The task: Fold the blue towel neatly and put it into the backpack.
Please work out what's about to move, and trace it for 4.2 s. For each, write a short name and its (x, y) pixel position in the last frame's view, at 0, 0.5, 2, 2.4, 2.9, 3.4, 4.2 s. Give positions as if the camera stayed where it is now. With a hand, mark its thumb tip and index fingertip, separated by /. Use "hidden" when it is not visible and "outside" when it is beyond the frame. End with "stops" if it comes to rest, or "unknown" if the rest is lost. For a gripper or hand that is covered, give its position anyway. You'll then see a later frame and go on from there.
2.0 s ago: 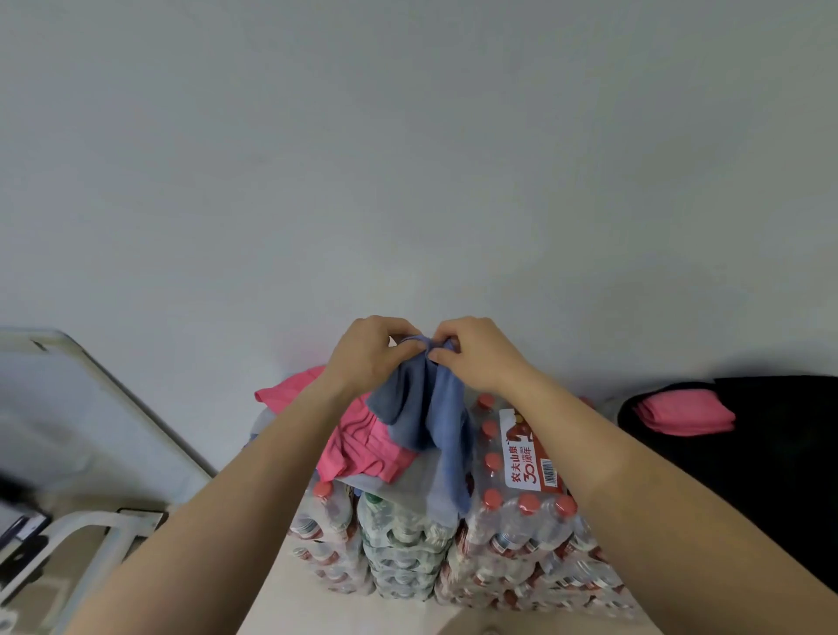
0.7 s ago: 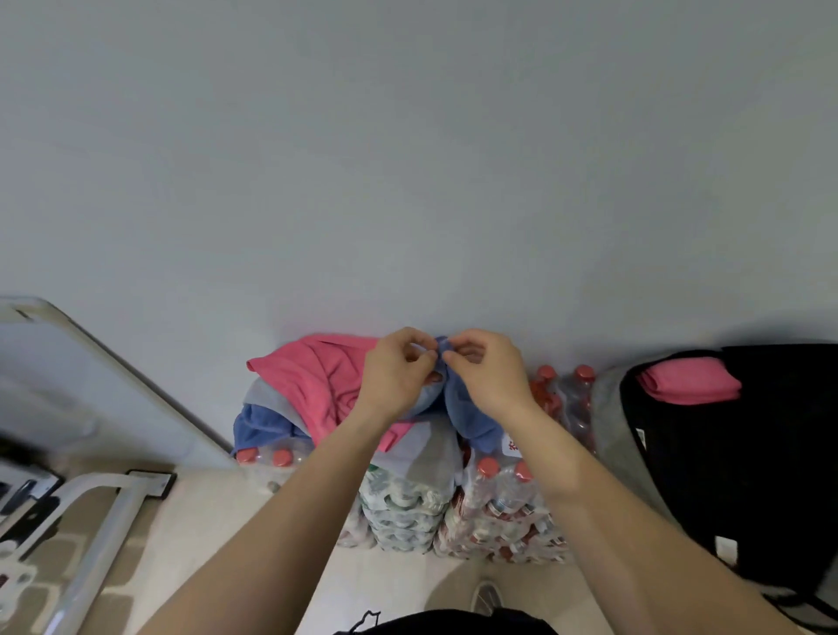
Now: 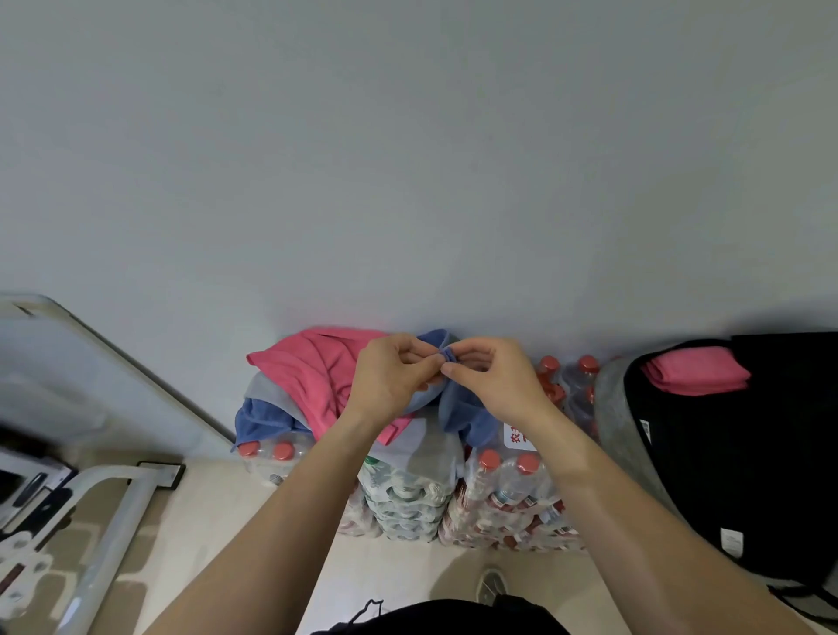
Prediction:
blue towel: (456, 397) (467, 350) (452, 349) (445, 352) (443, 312) (482, 318) (462, 368)
left hand: (440, 358)/(440, 360) (457, 282)/(464, 277) (316, 345)/(329, 337) (315, 341)/(335, 340) (332, 228)/(331, 223) (348, 254)/(348, 256) (376, 302)/(376, 303)
right hand: (443, 367)/(440, 354) (483, 264)/(473, 261) (547, 263)/(541, 258) (566, 267)/(561, 261) (627, 243)/(623, 238) (634, 253)/(626, 253) (550, 301)/(546, 301)

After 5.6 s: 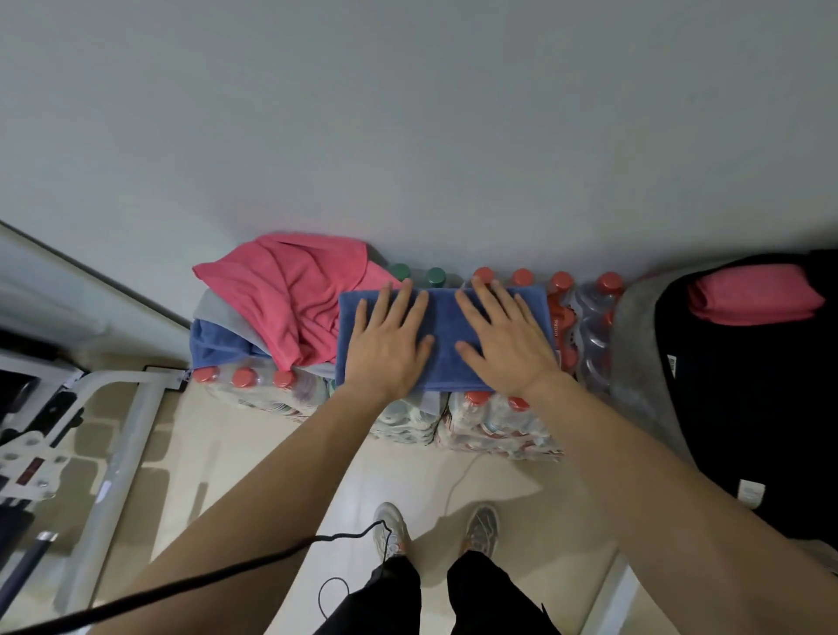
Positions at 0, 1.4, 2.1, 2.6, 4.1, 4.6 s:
blue towel: (445, 340) (436, 338) (515, 335) (511, 332) (514, 359) (515, 357)
left hand: (426, 338)/(416, 299) (362, 327)/(361, 336) (515, 309)/(510, 308) (517, 323)/(532, 325) (487, 317)/(470, 303) (472, 322)/(464, 306)
right hand: (461, 344)/(465, 294) (444, 362)/(446, 305) (521, 379)/(535, 334) (540, 332)/(535, 300) (543, 355)/(554, 327) (558, 336)/(556, 302)

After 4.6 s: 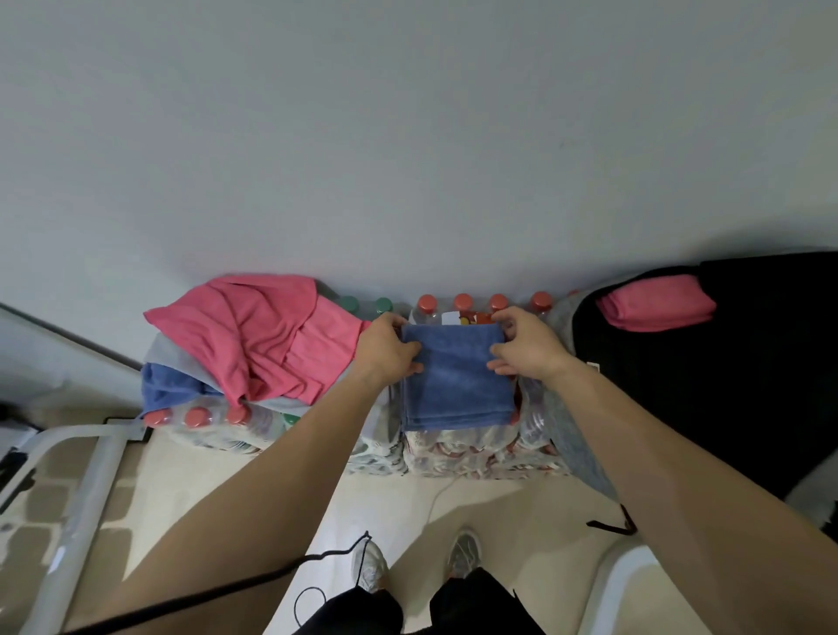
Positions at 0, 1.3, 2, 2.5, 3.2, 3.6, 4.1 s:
blue towel: (457, 376) (467, 394) (461, 401) (459, 398) (515, 387) (651, 340) (648, 346)
left hand: (414, 346)/(407, 331) (453, 374)/(442, 371) (451, 378)/(450, 356) (451, 386)/(451, 360) (481, 387)/(469, 365) (629, 345)/(631, 309) (649, 350)/(632, 327)
right hand: (494, 353)/(491, 321) (476, 401)/(487, 384) (471, 374)/(476, 358) (467, 386)/(472, 364) (508, 411)/(537, 388) (690, 353)/(731, 322) (682, 378)/(680, 349)

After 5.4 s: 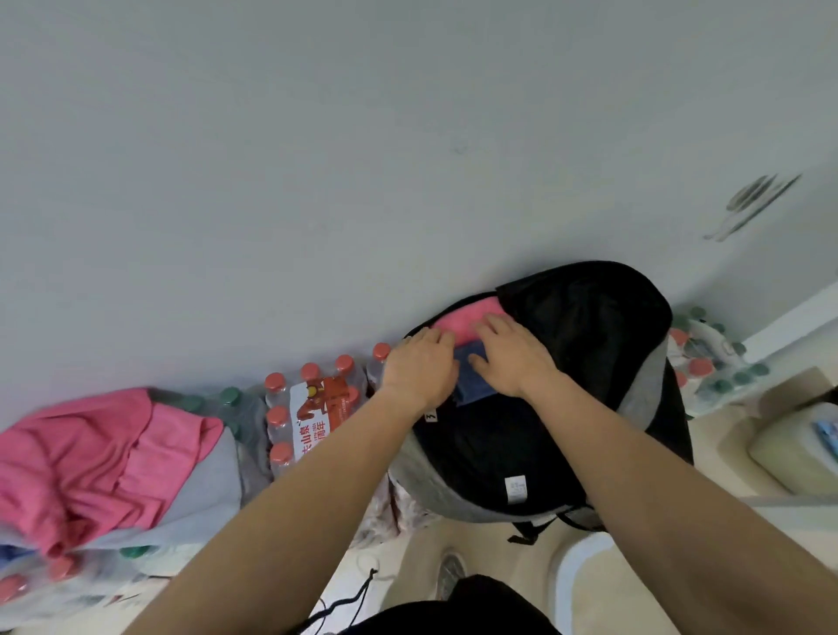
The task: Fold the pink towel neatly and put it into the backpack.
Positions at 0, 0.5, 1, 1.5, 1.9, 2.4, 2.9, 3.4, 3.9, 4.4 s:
blue towel: (471, 373) (486, 364) stops
pink towel: (98, 469) (98, 469) (98, 469) (83, 460) (47, 476) (67, 467) (43, 460) (79, 438) (94, 459) (114, 454)
left hand: (452, 359)/(446, 339) (289, 371)/(285, 345) (19, 511)/(31, 499) (14, 568)/(40, 554) outside/(3, 533) outside outside outside outside (9, 416)/(26, 414)
right hand: (471, 356)/(478, 324) (339, 365)/(346, 328) (112, 490)/(121, 454) (28, 557)/(46, 543) outside (3, 431)/outside (19, 437)/(23, 444) (107, 395)/(120, 393) (13, 408)/(12, 424) (10, 426)/(9, 369)

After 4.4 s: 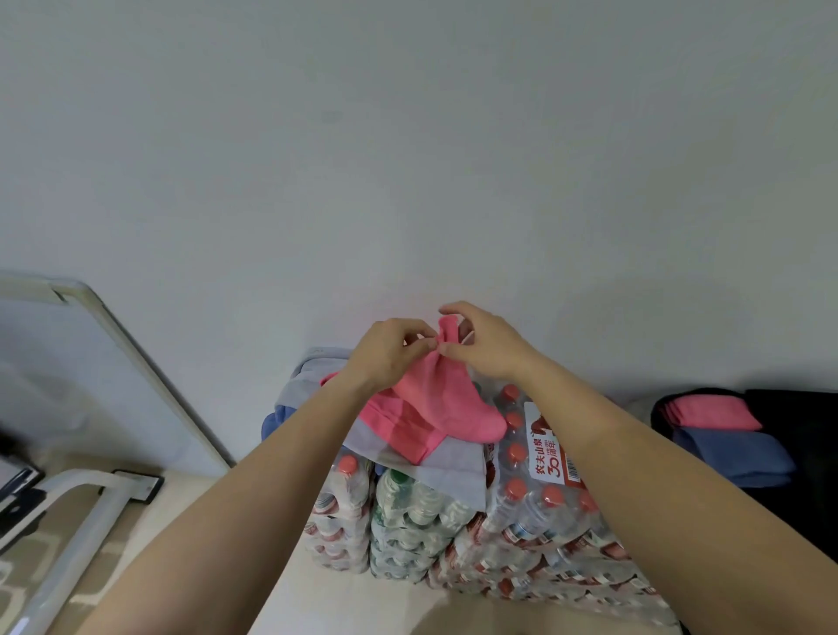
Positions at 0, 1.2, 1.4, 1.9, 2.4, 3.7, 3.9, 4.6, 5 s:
pink towel: (429, 395) (485, 329) (493, 350) (530, 343) (531, 327) (512, 419) (506, 415) (506, 412) (496, 420)
left hand: (432, 340)/(437, 344) (424, 266)/(431, 268) (491, 277)/(497, 283) (479, 308)/(481, 312) (434, 262)/(436, 266) (511, 455)/(509, 448) (508, 455)/(509, 445) (499, 455)/(503, 446) (471, 460)/(482, 459)
right hand: (437, 348)/(438, 310) (582, 252)/(576, 260) (520, 299)/(510, 275) (572, 261)/(566, 260) (625, 262)/(619, 258) (528, 447)/(526, 436) (525, 448)/(511, 430) (521, 443)/(503, 434) (492, 447)/(491, 426)

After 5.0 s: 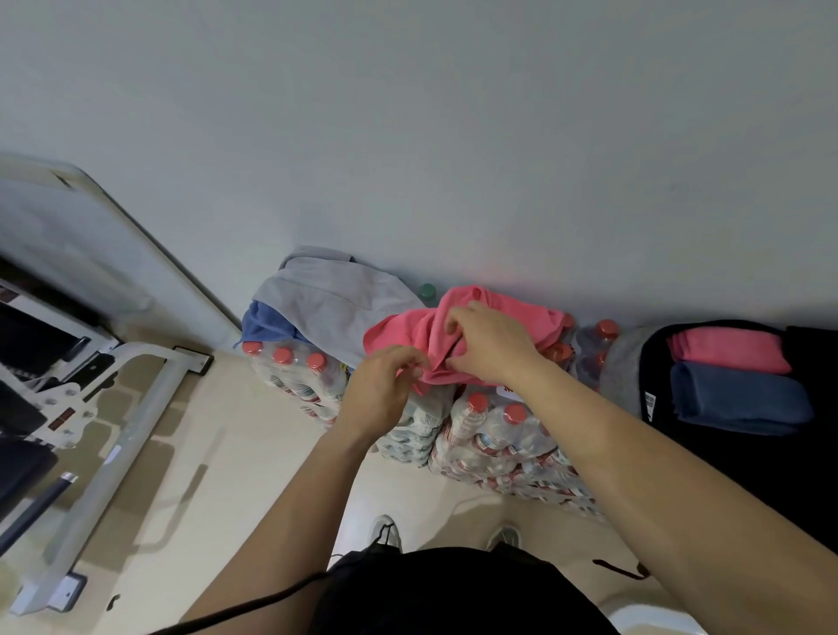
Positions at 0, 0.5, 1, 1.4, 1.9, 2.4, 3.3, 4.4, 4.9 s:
pink towel: (456, 334) (440, 351) (425, 329) (431, 321) (454, 245) (494, 189) (468, 304) (462, 339) (460, 339)
left hand: (416, 371)/(427, 371) (345, 305)/(356, 306) (322, 266)/(331, 267) (332, 239)/(342, 238) (336, 153)/(349, 154) (358, 92)/(372, 99) (386, 228)/(397, 226) (419, 348)/(423, 329) (448, 327)/(440, 298)
right hand: (445, 360)/(447, 340) (456, 300)/(446, 293) (501, 299)/(496, 281) (537, 292)/(522, 307) (576, 187)/(588, 182) (648, 113)/(641, 114) (564, 246)/(561, 252) (500, 347)/(496, 325) (466, 357)/(475, 310)

